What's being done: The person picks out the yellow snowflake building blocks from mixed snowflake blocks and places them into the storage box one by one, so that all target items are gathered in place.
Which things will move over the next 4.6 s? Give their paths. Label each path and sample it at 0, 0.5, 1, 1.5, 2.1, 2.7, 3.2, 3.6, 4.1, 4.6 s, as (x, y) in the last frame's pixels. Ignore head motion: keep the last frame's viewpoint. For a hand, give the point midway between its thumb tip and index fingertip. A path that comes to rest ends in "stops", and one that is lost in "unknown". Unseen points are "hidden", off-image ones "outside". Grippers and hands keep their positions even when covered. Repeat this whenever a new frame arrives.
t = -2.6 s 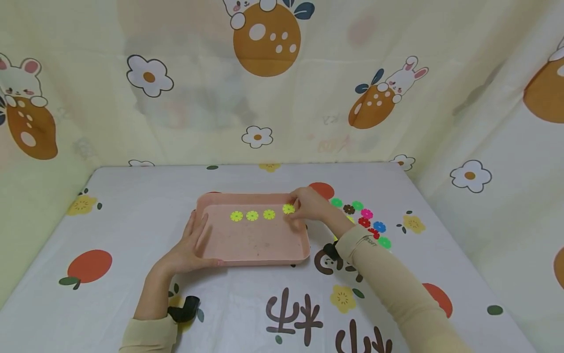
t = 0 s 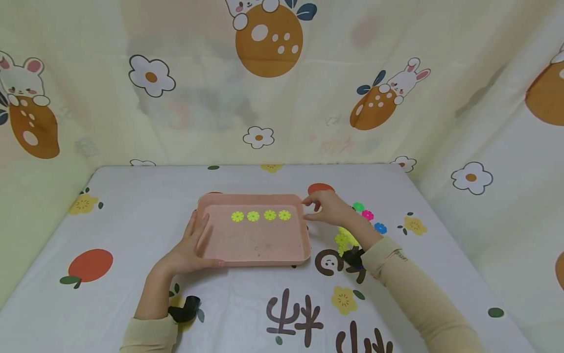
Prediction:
yellow snowflake block: (349, 220) (349, 220) (349, 220) (349, 220) (348, 222) (349, 222) (349, 220) (347, 217) (339, 215) (327, 215)
right hand: (312, 210) (330, 212) (346, 215) (353, 217) (354, 220) (356, 222) (356, 223) (354, 220) (346, 217) (334, 217)

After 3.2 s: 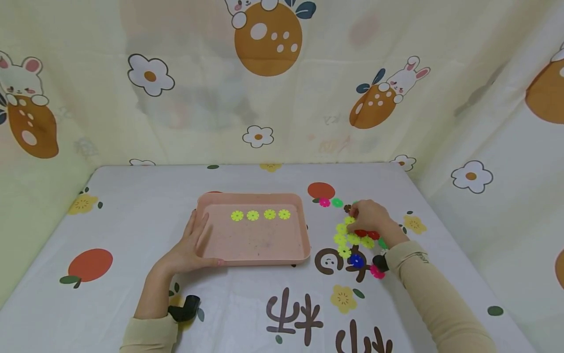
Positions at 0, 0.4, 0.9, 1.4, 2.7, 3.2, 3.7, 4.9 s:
yellow snowflake block: (349, 220) (347, 217) (339, 215) (326, 214) (282, 212) (267, 209) (251, 211) (235, 227)
right hand: (356, 222) (354, 219) (345, 216) (334, 216) (293, 214) (277, 212) (262, 213) (252, 228)

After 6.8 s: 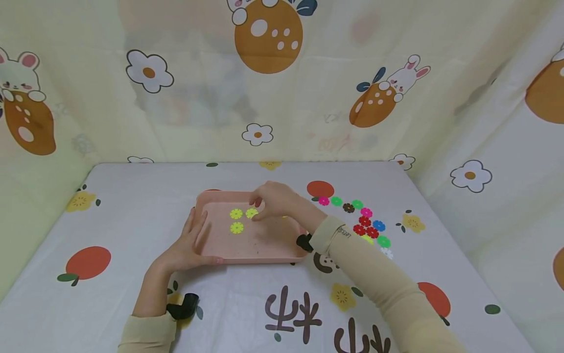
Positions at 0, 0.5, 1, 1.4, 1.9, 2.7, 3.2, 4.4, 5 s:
right hand: (262, 213) (277, 209) (303, 207) (319, 208) (334, 213) (346, 220) (348, 227) stops

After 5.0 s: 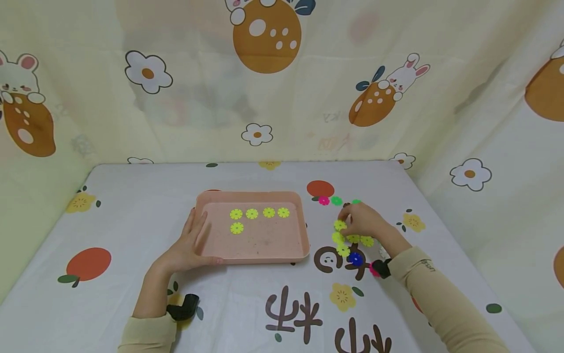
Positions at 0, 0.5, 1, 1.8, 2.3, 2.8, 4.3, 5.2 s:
yellow snowflake block: (339, 226) (332, 219) (317, 212) (284, 208) (267, 209) (255, 216) (251, 226) (253, 227)
right hand: (347, 227) (340, 220) (325, 215) (294, 210) (277, 210) (265, 218) (264, 224) (275, 215)

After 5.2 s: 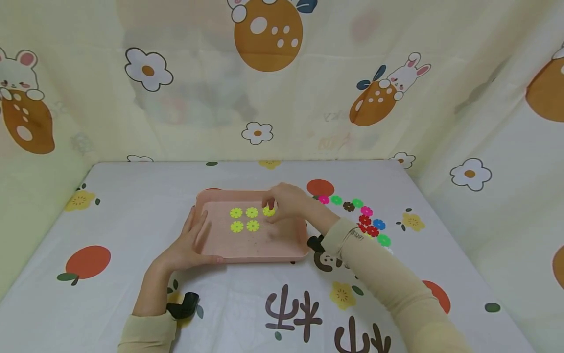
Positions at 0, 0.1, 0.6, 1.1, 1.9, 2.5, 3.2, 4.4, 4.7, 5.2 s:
yellow snowflake block: (338, 236) (338, 236) (338, 236) (338, 236) (338, 236) (338, 236) (337, 237) (333, 230) (326, 226) (307, 219)
right hand: (276, 214) (279, 213) (296, 214) (318, 216) (335, 224) (340, 232) (343, 237) (340, 231) (331, 227) (314, 220)

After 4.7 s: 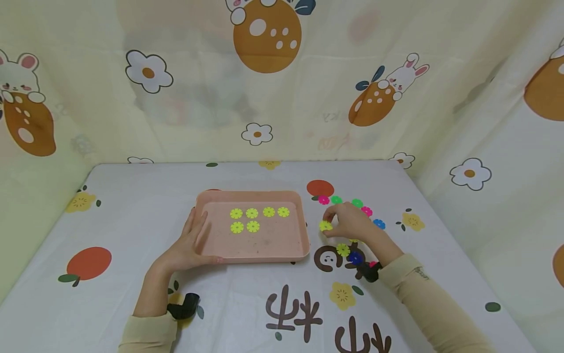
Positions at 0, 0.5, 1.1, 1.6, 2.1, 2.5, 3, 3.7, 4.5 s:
yellow snowflake block: (325, 227) (307, 220) (284, 220) (272, 223) (268, 225) stops
right hand: (331, 227) (314, 220) (292, 221) (280, 223) (276, 224) (277, 224) (283, 222) (303, 217) (327, 223)

